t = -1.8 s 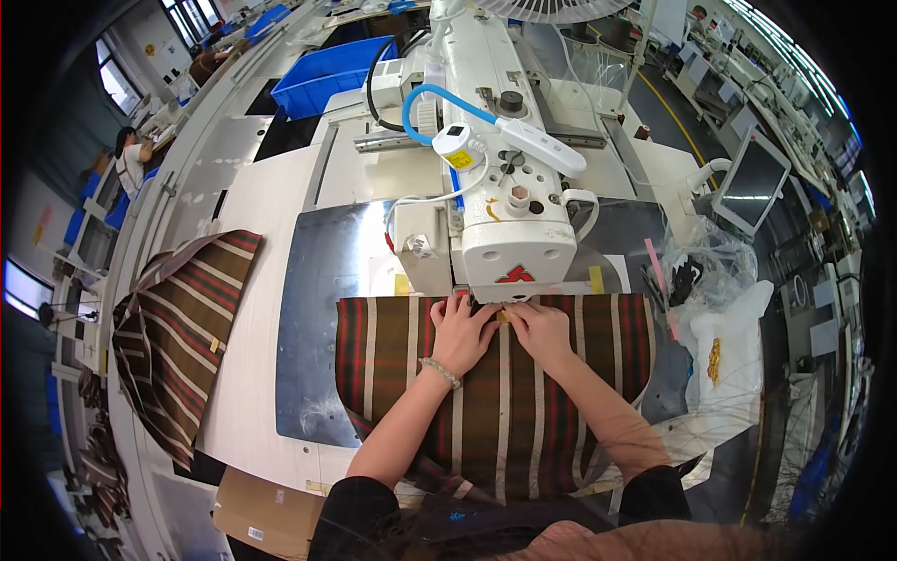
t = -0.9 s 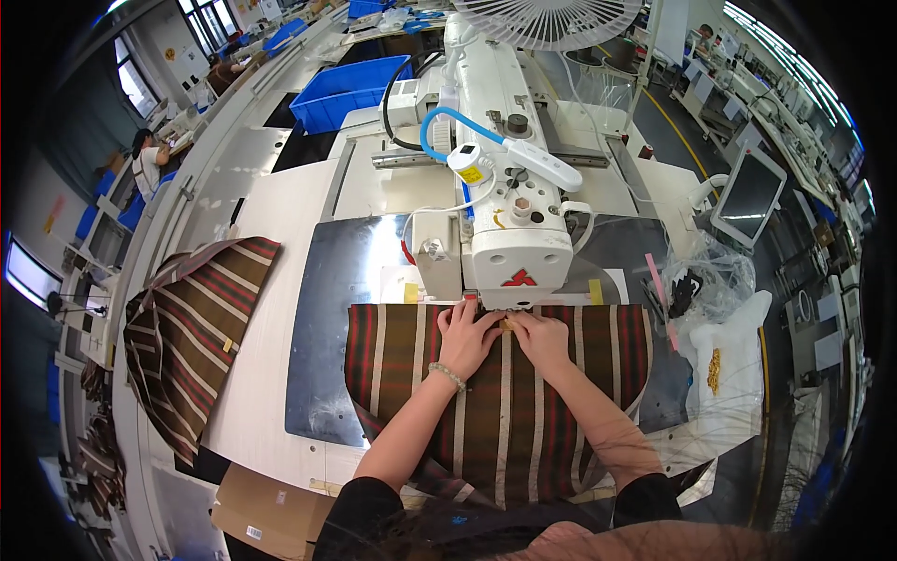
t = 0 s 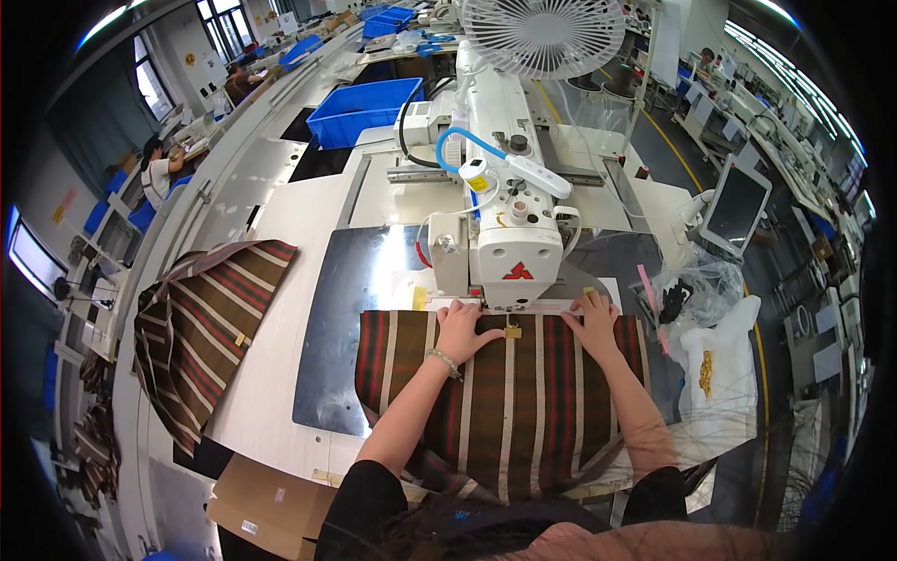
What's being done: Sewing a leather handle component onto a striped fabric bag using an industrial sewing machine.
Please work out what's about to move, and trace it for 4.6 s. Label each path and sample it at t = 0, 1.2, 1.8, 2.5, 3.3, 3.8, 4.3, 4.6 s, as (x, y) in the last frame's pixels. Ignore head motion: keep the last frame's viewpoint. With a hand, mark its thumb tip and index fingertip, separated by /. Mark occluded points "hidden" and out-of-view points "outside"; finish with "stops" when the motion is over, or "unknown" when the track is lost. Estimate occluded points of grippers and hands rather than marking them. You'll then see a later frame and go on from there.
brown striped fabric bag panel: (505, 400) (493, 439) (493, 428) (494, 426) stops
small black leather loop: (513, 318) (522, 388) (518, 365) (517, 356) (514, 354) (512, 355) stops
left hand: (498, 332)/(479, 318) (526, 419)/(520, 400) (532, 384)/(508, 370) (527, 376)/(505, 360) (500, 381)/(510, 351) (492, 368)/(507, 348) stops
right hand: (567, 314)/(577, 310) (607, 352)/(609, 357) (600, 336)/(604, 344) (603, 338)/(607, 347) (526, 377)/(516, 380) (517, 364)/(517, 373) (510, 365)/(514, 367) (515, 360)/(517, 362)

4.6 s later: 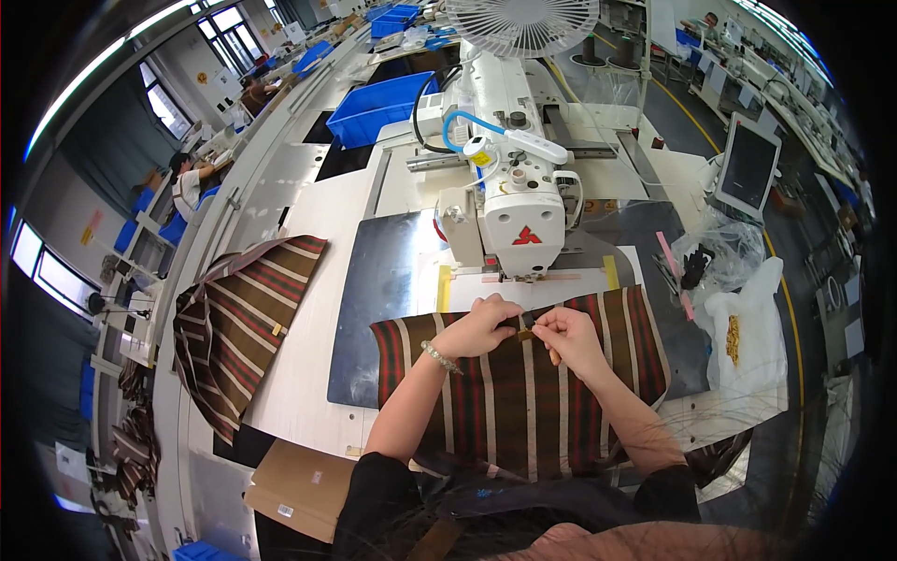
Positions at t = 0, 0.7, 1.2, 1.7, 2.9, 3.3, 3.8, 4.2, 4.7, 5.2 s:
brown striped fabric bag panel: (519, 390) (520, 392) (521, 392) (522, 386) (623, 394) (685, 522) (708, 442) (710, 435) (705, 439) (708, 431)
left hand: (511, 335)/(521, 318) (509, 333)/(520, 317) (527, 310)/(510, 321) (527, 312)/(510, 321) (525, 385)/(545, 359) (673, 488)/(680, 494) (669, 406)/(664, 394) (663, 407)/(660, 390) (627, 421)/(629, 401) (580, 439)/(588, 421)
right hand: (535, 328)/(537, 330) (535, 329)/(539, 327) (544, 334)/(544, 331) (612, 395)/(617, 400) (658, 486)/(657, 479) outside (715, 485)/(715, 480) (732, 413)/(726, 416) (697, 397)/(697, 396) (699, 440)/(700, 440)

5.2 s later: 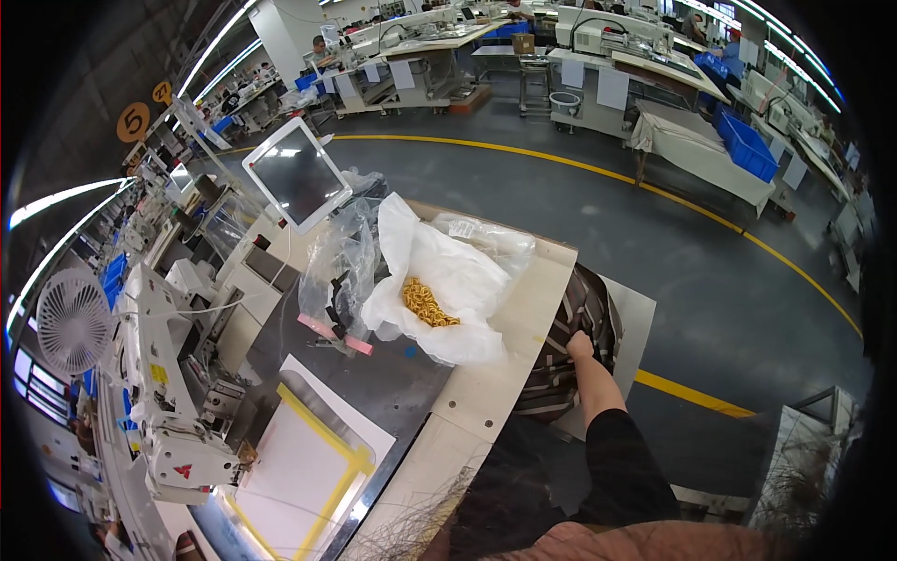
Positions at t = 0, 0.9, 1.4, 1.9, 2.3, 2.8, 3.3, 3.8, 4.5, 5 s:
brown striped fabric bag panel: (575, 325) hidden hidden hidden hidden (571, 356) stops
brown striped fabric bag panel: (188, 547) (188, 547) outside hidden outside (339, 514) (332, 514) (322, 512) stops
left hand: (474, 474)/(461, 457) outside outside outside (245, 501)/(259, 508) (310, 489)/(276, 468) (271, 497)/(270, 476) (266, 491)/(268, 473) stops
right hand: (572, 344)/(575, 341) (563, 281)/(564, 267) unknown

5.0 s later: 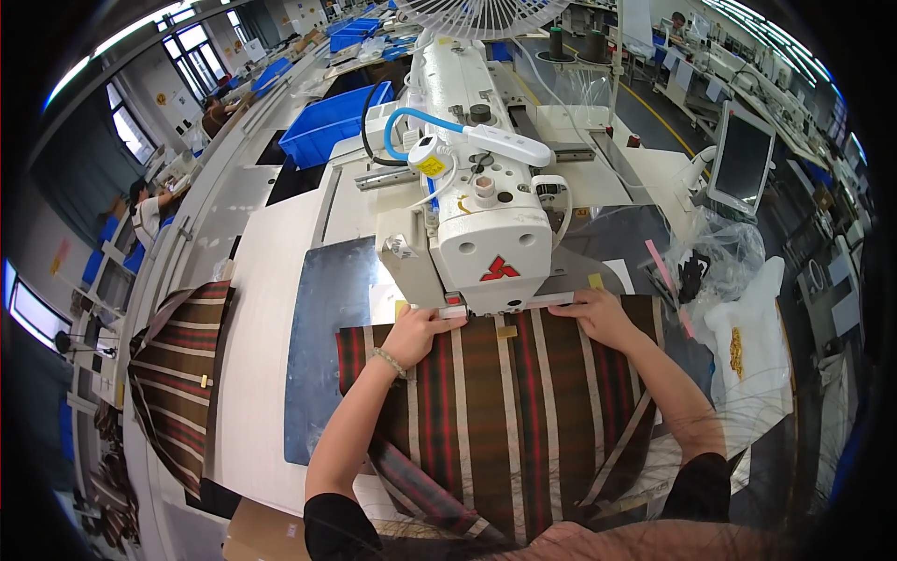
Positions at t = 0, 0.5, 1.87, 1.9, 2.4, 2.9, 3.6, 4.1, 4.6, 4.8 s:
brown striped fabric bag panel: (502, 414) (501, 415) (502, 414) (503, 414) (500, 393) (498, 385) (503, 417) stops
small black leather loop: hidden hidden hidden hidden hidden hidden (588, 407) (560, 436) (560, 435) (557, 425)
left hand: (431, 328)/(462, 321) (430, 328)/(462, 321) (423, 329)/(454, 319) (424, 329)/(454, 319) (420, 337)/(448, 317) (421, 339)/(445, 316) (539, 410)/(549, 365) (546, 431)/(556, 385) (554, 433)/(568, 397) (552, 436)/(565, 403)
right hand: (580, 314)/(551, 310) (582, 314)/(552, 309) (577, 311)/(554, 308) (578, 311)/(555, 307) (631, 304)/(626, 294) (685, 294)/(677, 285) (590, 395)/(593, 370) (571, 426)/(584, 395) (563, 421)/(579, 392) (561, 420)/(582, 392)

